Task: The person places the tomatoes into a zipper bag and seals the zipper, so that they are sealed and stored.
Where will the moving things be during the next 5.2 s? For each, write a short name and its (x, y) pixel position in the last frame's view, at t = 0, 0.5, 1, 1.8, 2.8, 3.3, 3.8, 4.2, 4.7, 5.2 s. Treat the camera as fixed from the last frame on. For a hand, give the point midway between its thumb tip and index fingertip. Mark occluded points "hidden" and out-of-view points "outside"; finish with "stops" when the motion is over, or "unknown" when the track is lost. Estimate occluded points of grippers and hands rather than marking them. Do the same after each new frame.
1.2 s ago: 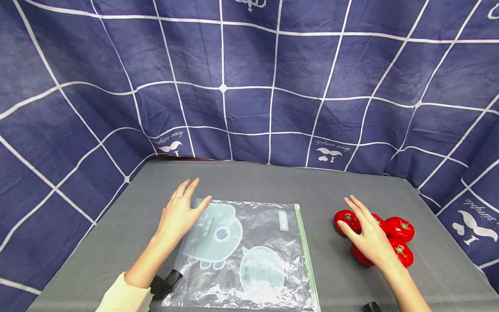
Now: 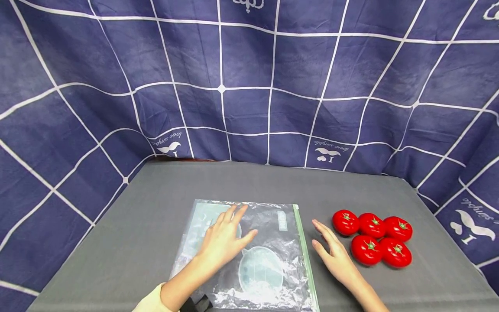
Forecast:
clear zipper bag with green zip: (241, 255) (241, 255) (240, 254) (239, 253) (239, 253) (239, 252) (239, 241) (234, 230) (230, 223) (229, 221)
left hand: (249, 220) (269, 231) (290, 236) (293, 233) (287, 247) (292, 256) (290, 251) (280, 239) (274, 232) (272, 229)
right hand: (312, 234) (307, 242) (301, 246) (291, 251) (292, 249) (293, 248) (291, 242) (283, 232) (278, 223) (277, 219)

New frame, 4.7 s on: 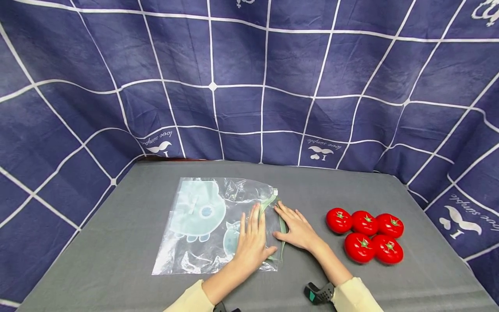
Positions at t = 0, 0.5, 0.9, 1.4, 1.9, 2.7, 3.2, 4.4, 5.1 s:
right hand: (272, 223) (271, 219) (272, 219) (272, 219) (272, 220) (272, 217) (277, 221) (355, 234) (399, 244)

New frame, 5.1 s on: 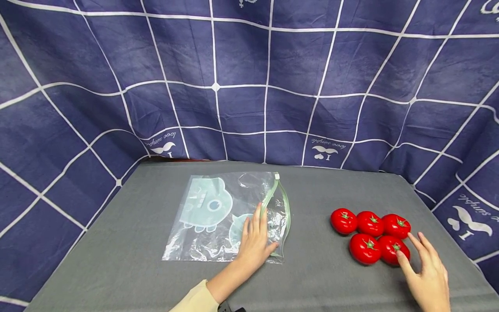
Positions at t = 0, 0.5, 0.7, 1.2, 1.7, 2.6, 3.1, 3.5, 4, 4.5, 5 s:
red tomato: (395, 250) (395, 250) (393, 250) (395, 252) (402, 252) (375, 235) (325, 225) (303, 218) (286, 212) (280, 206) (277, 204)
right hand: (406, 245) (395, 249) (393, 249) (393, 252) (402, 251) (373, 237) (321, 228) (298, 222) (281, 215) (274, 206) (271, 204)

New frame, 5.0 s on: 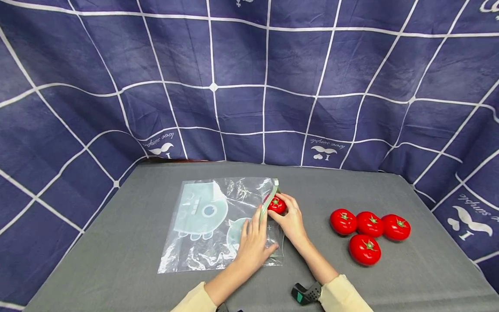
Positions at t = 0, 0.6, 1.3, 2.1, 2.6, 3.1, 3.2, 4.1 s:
red tomato: (275, 205) (273, 205) (264, 206) stops
right hand: (270, 205) (273, 205) (274, 204) (285, 204) (304, 207) (351, 208) (362, 207) (406, 221)

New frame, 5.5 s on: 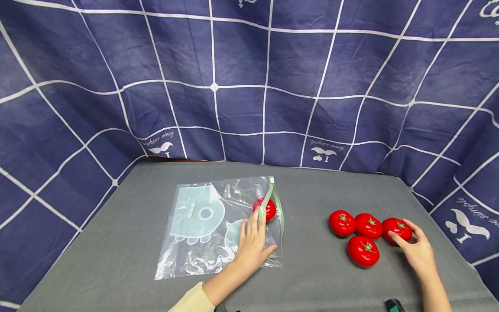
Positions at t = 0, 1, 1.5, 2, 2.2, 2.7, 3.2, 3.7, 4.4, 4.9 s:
red tomato: (397, 231) (368, 217) (340, 219) (312, 219) (299, 216) (288, 211) (284, 210) (277, 210) (271, 207) (269, 208)
right hand: (403, 227) (371, 213) (342, 217) (310, 219) (297, 218) (285, 211) (280, 210) (273, 211) (267, 207) (270, 207)

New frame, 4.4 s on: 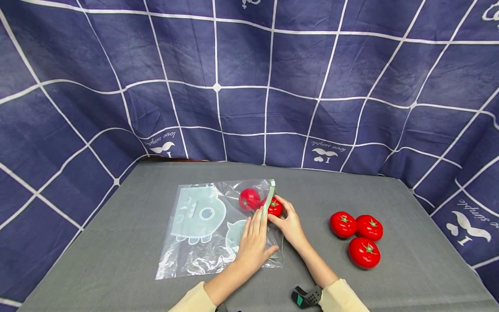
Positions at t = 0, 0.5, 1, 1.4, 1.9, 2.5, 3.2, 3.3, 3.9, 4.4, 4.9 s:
red tomato: (272, 208) (270, 208) (266, 208) (265, 207) (261, 207) stops
right hand: (269, 207) (271, 207) (269, 207) (270, 207) (273, 205) (290, 205) (328, 205) (336, 205) (376, 205) (391, 213) (391, 222)

